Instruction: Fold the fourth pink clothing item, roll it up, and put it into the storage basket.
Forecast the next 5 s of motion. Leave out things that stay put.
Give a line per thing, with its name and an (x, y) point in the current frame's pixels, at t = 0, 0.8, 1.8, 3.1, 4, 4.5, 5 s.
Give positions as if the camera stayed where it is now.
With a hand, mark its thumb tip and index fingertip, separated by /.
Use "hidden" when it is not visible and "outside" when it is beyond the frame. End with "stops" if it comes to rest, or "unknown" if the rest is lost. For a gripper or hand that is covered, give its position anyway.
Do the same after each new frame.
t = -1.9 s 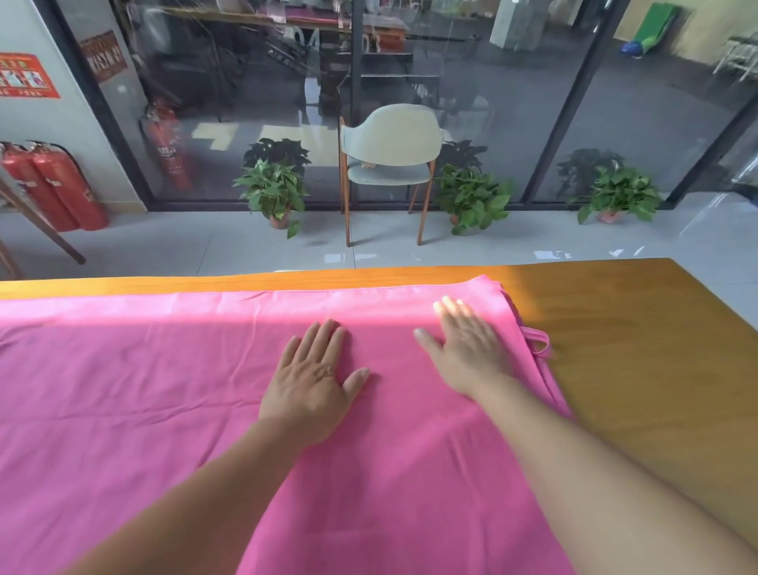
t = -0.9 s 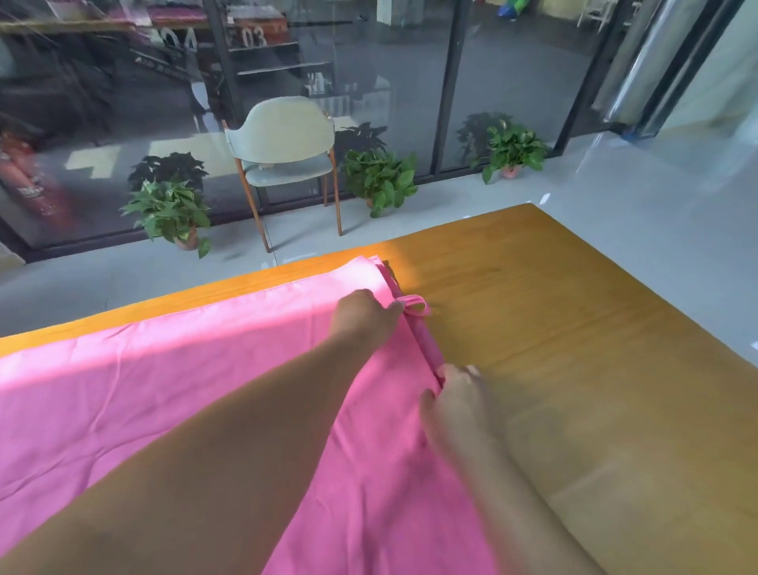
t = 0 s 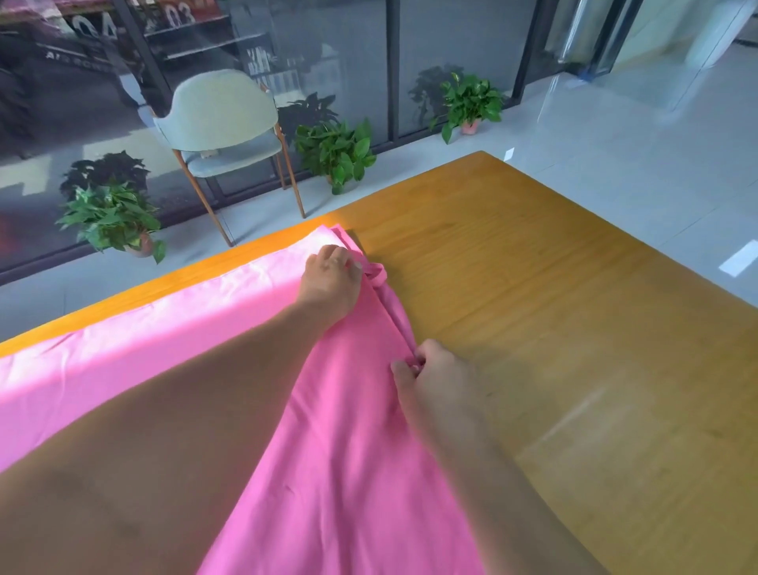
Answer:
pink cloth with tag and loop: (154, 344) outside outside outside outside outside hidden
left hand: (351, 259)/(351, 260) (419, 430)/(392, 378) (369, 567)/(325, 468) unknown
right hand: (402, 354)/(410, 363) outside outside outside outside outside outside

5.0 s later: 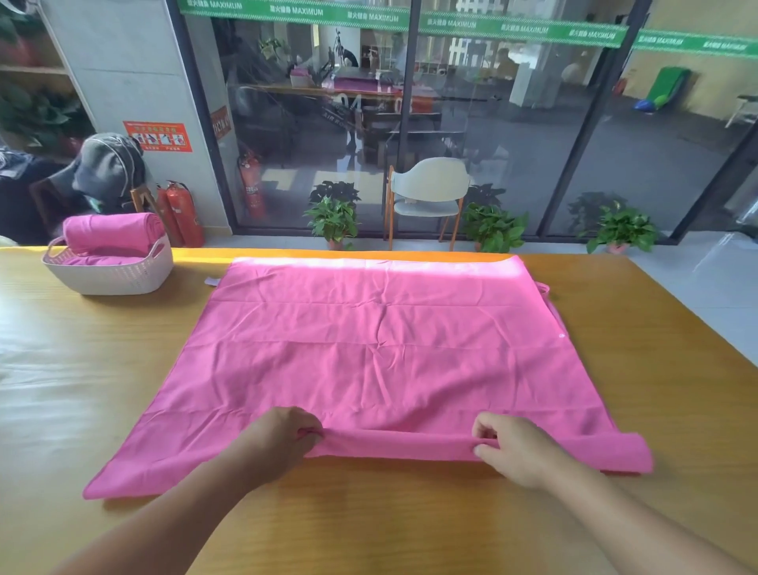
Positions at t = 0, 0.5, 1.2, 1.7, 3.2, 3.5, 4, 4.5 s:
pink cloth with tag and loop: (379, 356) (385, 311) (391, 297) (381, 298) (273, 404) (242, 408) (245, 393) (241, 401)
left hand: (316, 431)/(323, 435) (321, 292)/(317, 298) (337, 254)/(327, 260) (338, 258)/(328, 255) (166, 389)/(132, 378) (164, 400)/(151, 408) (123, 397)/(122, 418) (102, 420)/(102, 445)
right hand: (476, 448)/(481, 450) (467, 297)/(481, 306) (435, 256)/(445, 264) (421, 261)/(423, 262) (198, 345)/(201, 334) (190, 355)/(196, 353) (192, 309)/(203, 322) (185, 314)/(207, 322)

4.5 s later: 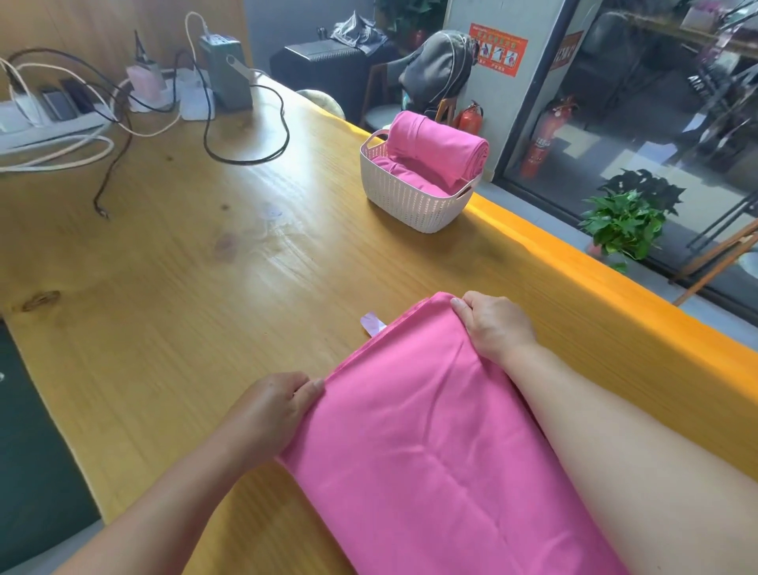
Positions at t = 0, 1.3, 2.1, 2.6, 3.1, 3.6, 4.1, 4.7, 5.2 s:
pink cloth with tag and loop: (468, 492) (455, 479) (465, 487) (466, 492) (510, 529) (499, 549) (503, 561) (499, 551) (512, 546)
left hand: (322, 380)/(308, 409) (300, 377)/(275, 403) (375, 415)/(351, 368) (373, 409)/(358, 347) (454, 343)/(455, 319) (465, 352)/(454, 309) (468, 354)/(451, 308) (470, 353)/(450, 308) (475, 358)/(449, 307)
right hand: (453, 295)/(468, 320) (414, 285)/(425, 294) (376, 357)/(378, 312) (379, 355)/(385, 311) (560, 431)/(568, 432) (610, 474)/(632, 512) (656, 521)/(656, 524) (638, 503)/(652, 511) (702, 449)/(699, 454)

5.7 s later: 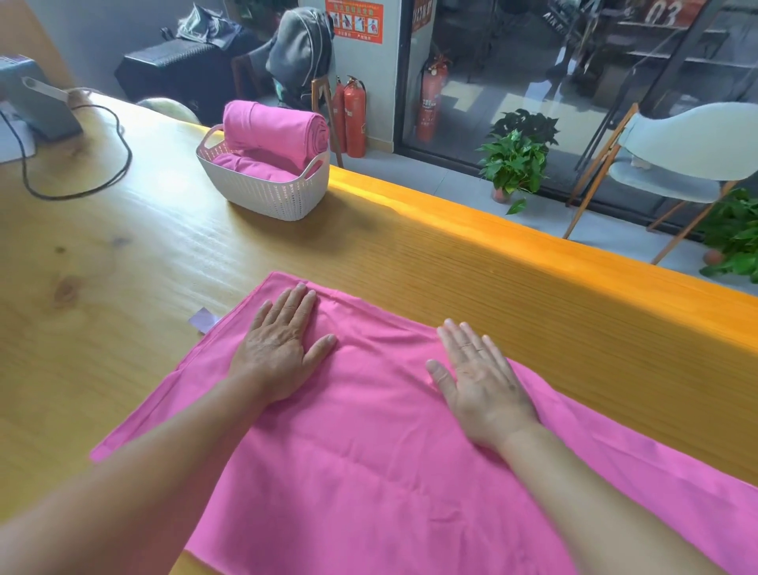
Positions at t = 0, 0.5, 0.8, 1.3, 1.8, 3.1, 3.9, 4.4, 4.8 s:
pink cloth with tag and loop: (432, 474) (431, 477) (451, 492) (451, 492) (451, 492) (451, 492) (510, 505) (544, 536) (534, 549)
left hand: (331, 334)/(311, 285) (346, 315)/(324, 277) (370, 347)/(346, 299) (336, 409)/(310, 346) (319, 435)/(298, 370) outside/(629, 470) (755, 501)/(698, 462) (738, 453)/(730, 457) (627, 428)/(634, 414)
right hand: (435, 365)/(443, 322) (383, 383)/(395, 329) (389, 378)/(394, 331) (386, 378)/(393, 331) (330, 423)/(338, 368) outside outside outside outside

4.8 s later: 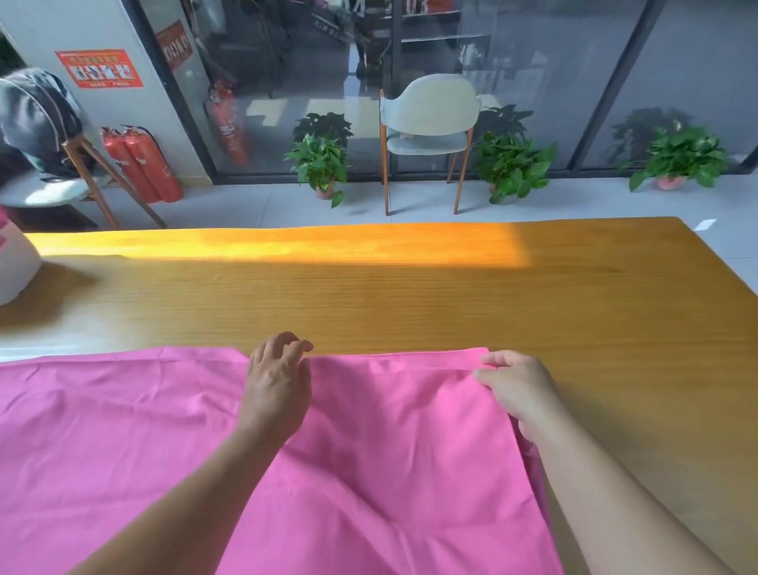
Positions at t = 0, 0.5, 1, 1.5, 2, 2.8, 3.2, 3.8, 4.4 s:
pink cloth with tag and loop: (261, 486) (253, 488) (241, 479) (238, 469) (209, 464) (221, 468) (231, 488) (229, 519) (232, 533)
left hand: (298, 362)/(307, 349) (230, 390)/(202, 364) (245, 366)/(226, 336) (225, 339)/(222, 334) (319, 367)/(288, 331) (375, 394)/(366, 346) (383, 473)/(375, 425) outside outside
right hand: (475, 376)/(477, 363) (505, 368)/(504, 357) (499, 341)/(497, 337) (492, 330)/(493, 329) (399, 375)/(417, 334) (425, 393)/(435, 350) (537, 455)/(521, 450) (553, 572)/outside outside

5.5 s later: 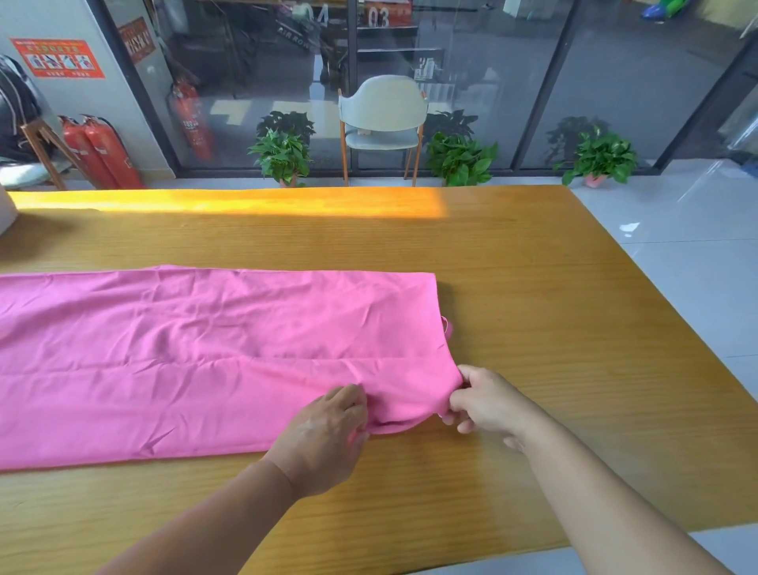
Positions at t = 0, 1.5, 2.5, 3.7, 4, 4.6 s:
pink cloth with tag and loop: (201, 362) (200, 371) (209, 371) (209, 371) (224, 369) (223, 367)
left hand: (364, 431)/(360, 435) (371, 438)/(342, 366) (333, 379)/(298, 338) (389, 395)/(373, 345) (436, 476)/(422, 448) (425, 421)/(411, 429)
right hand: (458, 410)/(442, 404) (393, 395)/(414, 356) (343, 322)/(352, 289) (453, 343)/(460, 340) (451, 450)/(475, 454) (469, 428)/(463, 432)

